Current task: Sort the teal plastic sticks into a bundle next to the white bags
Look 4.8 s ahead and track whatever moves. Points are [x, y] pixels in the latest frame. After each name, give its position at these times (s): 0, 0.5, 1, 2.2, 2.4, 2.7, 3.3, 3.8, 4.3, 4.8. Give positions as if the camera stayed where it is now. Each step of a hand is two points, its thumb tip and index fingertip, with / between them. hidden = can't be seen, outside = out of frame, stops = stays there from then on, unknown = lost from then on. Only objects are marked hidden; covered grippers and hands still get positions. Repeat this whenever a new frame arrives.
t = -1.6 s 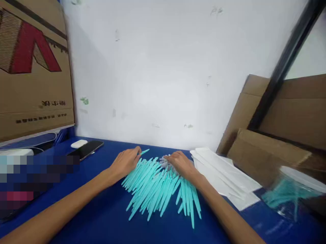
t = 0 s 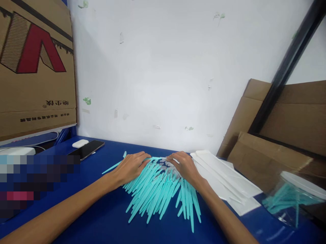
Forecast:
teal plastic stick: [151, 159] [151, 159] [152, 162] [124, 159] [127, 157] hidden hidden hidden hidden hidden
teal plastic stick: hidden hidden hidden hidden hidden hidden [136, 165] [137, 163] [143, 155] [150, 158]
left hand: [149, 159]/[152, 158] [150, 159]/[153, 159] [150, 163]/[153, 162] [129, 157]/[122, 158] [125, 159]/[124, 159] [137, 158]/[135, 159] [135, 164]/[133, 166] [134, 163]/[134, 164] [142, 155]/[141, 157] [149, 159]/[151, 158]
right hand: [168, 160]/[168, 159] [167, 160]/[166, 159] [164, 163]/[162, 161] [165, 166]/[162, 169] [165, 167]/[163, 169] [166, 168]/[165, 169] [165, 169]/[165, 169] [166, 166]/[166, 166] [170, 159]/[171, 160] [166, 160]/[164, 160]

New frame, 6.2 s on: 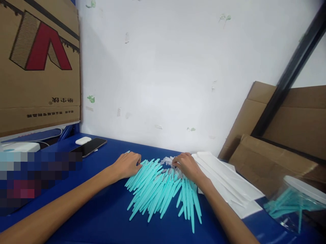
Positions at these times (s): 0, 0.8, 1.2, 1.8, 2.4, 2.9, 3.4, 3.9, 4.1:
teal plastic stick: [140, 164] [147, 157] [152, 160] [155, 162] [135, 151] hidden hidden hidden hidden
small clear plastic cap: [172, 161] [167, 159] [164, 160] [159, 162] [140, 149] hidden hidden hidden hidden
left hand: [141, 164]/[139, 165] [145, 156]/[145, 158] [151, 161]/[153, 160] [153, 164]/[156, 163] [133, 153]/[132, 156] [143, 166]/[140, 166] [145, 165]/[139, 167] [141, 165]/[139, 168] [142, 164]/[139, 168]
right hand: [173, 163]/[173, 165] [169, 161]/[167, 158] [166, 162]/[164, 159] [163, 166]/[159, 163] [171, 162]/[170, 162] [170, 165]/[170, 166] [170, 163]/[169, 164] [171, 157]/[169, 156] [169, 159]/[165, 155]

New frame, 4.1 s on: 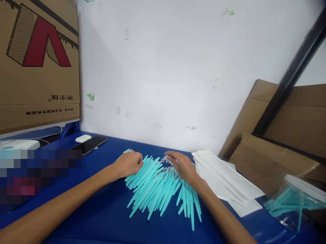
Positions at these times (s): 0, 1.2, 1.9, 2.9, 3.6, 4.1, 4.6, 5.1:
teal plastic stick: [143, 161] [154, 160] [131, 152] hidden hidden hidden hidden hidden
teal plastic stick: hidden hidden hidden hidden [138, 163] [147, 157] [151, 155] [153, 160]
small clear plastic cap: [166, 155] [157, 160] [136, 150] hidden hidden hidden hidden hidden
small clear plastic cap: hidden hidden hidden hidden [167, 158] [165, 156] [164, 155] [158, 159]
left hand: [141, 162]/[139, 166] [152, 162]/[151, 164] [130, 151]/[131, 150] [141, 165]/[140, 164] [137, 164]/[133, 168] [149, 156]/[147, 160] [150, 155]/[150, 159] [152, 159]/[153, 162]
right hand: [169, 157]/[165, 154] [163, 164]/[157, 160] [174, 158]/[169, 155] [170, 161]/[170, 160] [169, 160]/[168, 159] [169, 158]/[164, 155] [169, 158]/[164, 153] [164, 163]/[158, 158]

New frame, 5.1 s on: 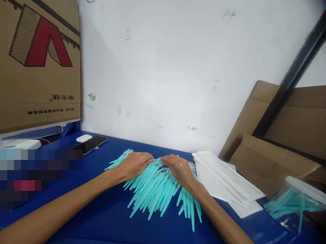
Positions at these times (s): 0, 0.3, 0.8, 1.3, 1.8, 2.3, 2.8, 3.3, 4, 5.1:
teal plastic stick: [154, 160] [145, 150] [132, 153] hidden hidden hidden hidden hidden hidden hidden
teal plastic stick: hidden hidden hidden [140, 164] [138, 162] [141, 153] [146, 155] [147, 154] [151, 159] hidden
small clear plastic cap: [158, 159] [152, 149] hidden hidden hidden hidden hidden hidden hidden hidden
small clear plastic cap: hidden hidden hidden hidden hidden hidden hidden [168, 160] [161, 159] hidden
left hand: [153, 159]/[154, 162] [145, 150]/[143, 152] [129, 153]/[128, 155] [141, 165]/[137, 167] [137, 164]/[135, 168] [134, 156]/[139, 155] [146, 157]/[144, 158] [147, 156]/[147, 156] [151, 161]/[152, 160] [142, 165]/[139, 166]
right hand: [165, 163]/[159, 158] [172, 155]/[167, 150] [172, 160]/[167, 159] [168, 163]/[168, 163] [168, 162]/[169, 163] [169, 161]/[168, 163] [169, 164]/[168, 167] [170, 161]/[169, 163] [166, 162]/[161, 160] [171, 164]/[169, 166]

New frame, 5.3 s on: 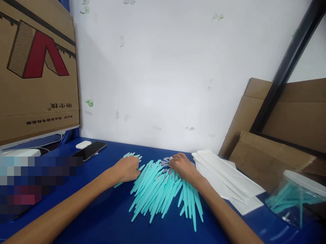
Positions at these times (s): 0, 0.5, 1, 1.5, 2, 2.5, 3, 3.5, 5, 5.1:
teal plastic stick: [139, 169] [142, 158] [147, 160] [149, 160] [151, 160] [152, 161] [153, 161] [153, 161] hidden hidden
left hand: [138, 170]/[136, 171] [141, 159]/[141, 160] [147, 160]/[147, 161] [147, 161]/[148, 162] [149, 161]/[149, 162] [151, 163]/[153, 161] stops
right hand: [170, 165]/[170, 168] [171, 162]/[167, 159] [169, 165]/[165, 163] [169, 165]/[166, 165] [169, 163]/[167, 163] [168, 163]/[167, 162] [167, 163]/[164, 162] [167, 162]/[164, 160] [171, 161]/[167, 156] [172, 161]/[167, 157]

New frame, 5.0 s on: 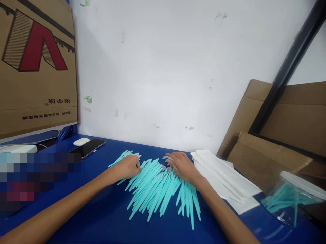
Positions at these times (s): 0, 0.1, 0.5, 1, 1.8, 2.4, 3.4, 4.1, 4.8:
teal plastic stick: hidden hidden [140, 166] [143, 156] [151, 158] [154, 161] hidden hidden hidden
teal plastic stick: hidden hidden hidden hidden hidden hidden [139, 166] [142, 160] [151, 158]
small clear plastic cap: hidden hidden hidden [167, 160] [161, 158] [157, 160] hidden hidden hidden
small clear plastic cap: hidden hidden hidden hidden hidden hidden hidden [171, 161] [161, 158]
right hand: [169, 160]/[165, 155] [170, 160]/[166, 156] [171, 163]/[167, 163] [168, 163]/[169, 164] [165, 160]/[162, 158] [162, 163]/[158, 160] [175, 162]/[174, 164] [173, 162]/[172, 164] [164, 161]/[161, 158]

